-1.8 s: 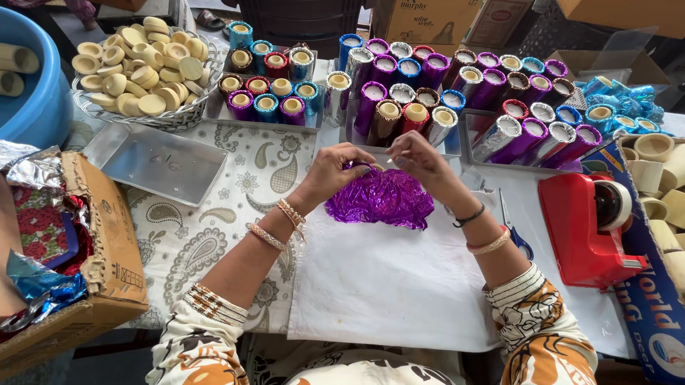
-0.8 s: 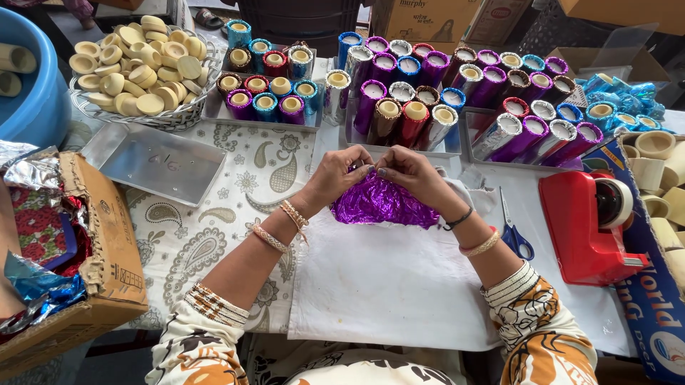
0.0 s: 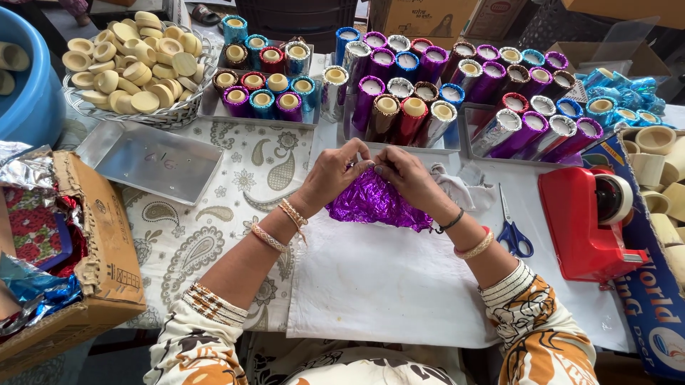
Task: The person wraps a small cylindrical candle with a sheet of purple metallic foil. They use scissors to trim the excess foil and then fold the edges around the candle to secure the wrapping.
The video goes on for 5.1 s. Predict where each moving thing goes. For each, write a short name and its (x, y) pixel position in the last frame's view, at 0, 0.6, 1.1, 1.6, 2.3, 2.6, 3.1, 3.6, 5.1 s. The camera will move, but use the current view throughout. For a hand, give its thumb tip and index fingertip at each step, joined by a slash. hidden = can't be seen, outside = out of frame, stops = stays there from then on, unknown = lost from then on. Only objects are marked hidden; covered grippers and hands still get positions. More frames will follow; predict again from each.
purple and silver foil sheet: (377, 200) (397, 187) (388, 184) (380, 229) (378, 235) (377, 232) (375, 228) (373, 226) (370, 203)
small cream cylindrical candle: hidden hidden hidden (374, 180) (374, 180) (374, 180) (374, 180) (374, 180) (416, 188)
left hand: (371, 163)/(363, 156) (389, 228)/(390, 187) (383, 220)/(381, 220) (363, 264)/(368, 256) (335, 261)/(340, 212) (336, 231)/(334, 214) (338, 257)/(335, 203) (321, 268)/(321, 206) (351, 212)/(340, 195)
right hand: (376, 168)/(382, 163) (393, 154)/(396, 152) (392, 155)/(394, 150) (390, 180)/(391, 167) (426, 271)/(414, 213) (414, 224)/(408, 206) (405, 260)/(404, 210) (438, 259)/(429, 213) (400, 200)/(399, 157)

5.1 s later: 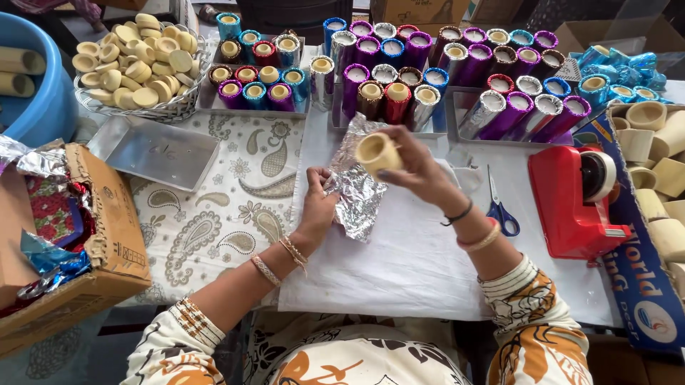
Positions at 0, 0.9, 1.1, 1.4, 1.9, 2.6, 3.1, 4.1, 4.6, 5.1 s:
purple and silver foil sheet: (358, 182) (361, 192) (362, 191) (361, 188) (356, 191) (359, 189) (358, 188) (330, 182) stops
small cream cylindrical candle: (378, 154) (384, 181) (401, 180) (388, 187) (388, 187) (409, 230) (418, 171) (416, 177) stops
blue-handled scissors: (497, 205) (497, 205) (497, 205) (497, 205) (497, 205) (497, 205) (497, 205) (492, 216) (390, 243) (386, 230)
left hand: (339, 191)/(328, 175) (347, 166)/(348, 156) (349, 176)/(360, 162) (337, 173)/(363, 176) (361, 206)/(381, 184) (373, 204)/(377, 168) (382, 203)/(385, 172) (371, 202)/(369, 164) (372, 200)/(370, 159) (375, 196)/(372, 161)
right hand: (379, 174)/(378, 133) (389, 202)/(381, 169) (413, 204)/(404, 172) (387, 158)/(393, 132) (456, 170)/(462, 166) (420, 256)/(412, 217) (416, 189)/(435, 160) (499, 237)/(510, 207) (402, 258)/(400, 230) (395, 237)/(389, 237)

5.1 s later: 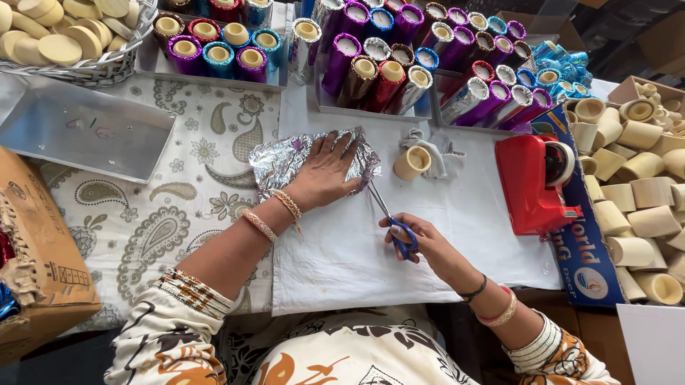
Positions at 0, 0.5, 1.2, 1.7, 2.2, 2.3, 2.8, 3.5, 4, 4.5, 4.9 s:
blue-handled scissors: (392, 222) (393, 226) (384, 212) (383, 212) (382, 203) (383, 203) (380, 195) (376, 186) (376, 183) (375, 178) (375, 176)
left hand: (359, 182)/(354, 142) (362, 185)/(352, 141) (363, 185)/(353, 141) (365, 184)/(354, 141) (365, 185)/(354, 142) (365, 185)/(354, 141) (366, 183)/(353, 139) (366, 183)/(352, 135) (365, 182)/(353, 134) (366, 181)/(353, 128) (370, 182)/(352, 126)
right hand: (395, 228)/(382, 226) (394, 232)/(386, 236) (381, 219)/(380, 220) (379, 221)/(377, 219) (376, 210)/(376, 211) (376, 209)/(377, 211) (374, 201)/(376, 205) (372, 192)/(374, 194) (371, 188)/(375, 191) (370, 182)/(373, 188) (369, 181)/(372, 185)

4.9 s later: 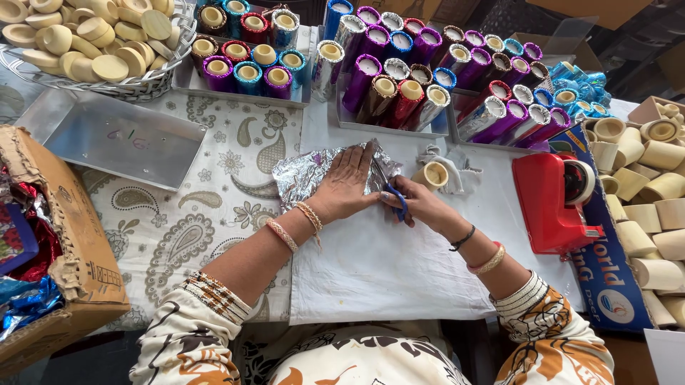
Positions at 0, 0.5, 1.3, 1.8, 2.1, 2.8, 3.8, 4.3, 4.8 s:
blue-handled scissors: (390, 189) (389, 185) (390, 178) (390, 175) (390, 176) (417, 201) (496, 210) stops
small purple foil scrap: hidden hidden hidden hidden hidden (389, 155) (374, 124) (274, 198) outside
left hand: (384, 195)/(368, 141) (384, 193)/(368, 139) (382, 194)/(368, 139) (381, 196)/(367, 139) (381, 197)/(368, 140) (365, 169)/(370, 140) (367, 121)/(360, 120) (248, 190)/(244, 188) outside
right hand: (384, 194)/(386, 198) (380, 192)/(384, 195) (379, 181)/(382, 186) (379, 177)/(377, 178) (376, 179)/(377, 179) (412, 218)/(405, 208) (437, 186)/(439, 177) (361, 195)/(351, 177) (360, 195)/(351, 177)

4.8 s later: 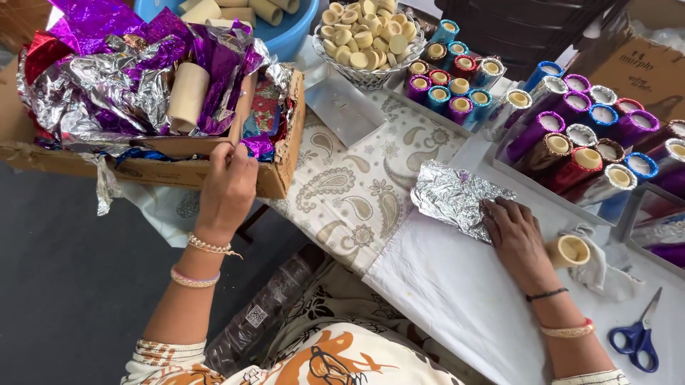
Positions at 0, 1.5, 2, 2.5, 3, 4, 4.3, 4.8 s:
purple and silver foil sheet: (462, 202) (483, 205) (500, 216) (471, 214) (471, 206) (499, 209) (497, 218) (507, 208)
small cream cylindrical candle: (567, 252) (567, 252) (567, 252) (567, 252) (567, 252) (567, 252) (561, 252) (558, 211)
left hand: (248, 162)/(249, 157) (250, 170)/(234, 162) (525, 189)/(519, 182) (449, 217)/(457, 200) (430, 200)/(441, 183) (444, 216)/(464, 206) (446, 212)/(461, 206) (470, 222)/(478, 212)
right hand: (486, 221)/(487, 202) (492, 225)/(492, 204) (505, 232)/(499, 206) (512, 223)/(527, 193) (526, 224)/(524, 197) (506, 244)/(511, 237) (536, 265)/(546, 231) (532, 222)/(565, 195)

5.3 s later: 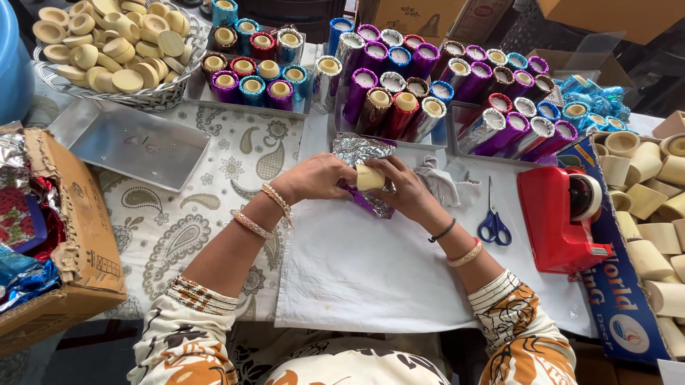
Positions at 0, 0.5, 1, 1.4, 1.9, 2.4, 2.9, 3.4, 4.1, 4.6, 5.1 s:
purple and silver foil sheet: (365, 174) (364, 177) (362, 173) (366, 172) (366, 170) (370, 172) (371, 173) (372, 173) (374, 172) (373, 170) (379, 172)
left hand: (347, 196)/(345, 185) (337, 205)/(341, 196) (337, 191)/(333, 184) (338, 183)/(334, 180) (356, 183)/(348, 177) (366, 175)/(363, 160) (367, 175)/(363, 170) (369, 178)/(378, 177) (371, 179)/(378, 175) stops
right hand: (370, 196)/(366, 163) (380, 197)/(380, 177) (378, 202)/(377, 181) (376, 194)/(380, 175) (381, 182)/(380, 171) (381, 178)/(376, 170) (389, 175)/(382, 169) (388, 169)/(386, 169) (392, 173)/(385, 165) (387, 170)/(388, 164) (399, 159)/(395, 155)

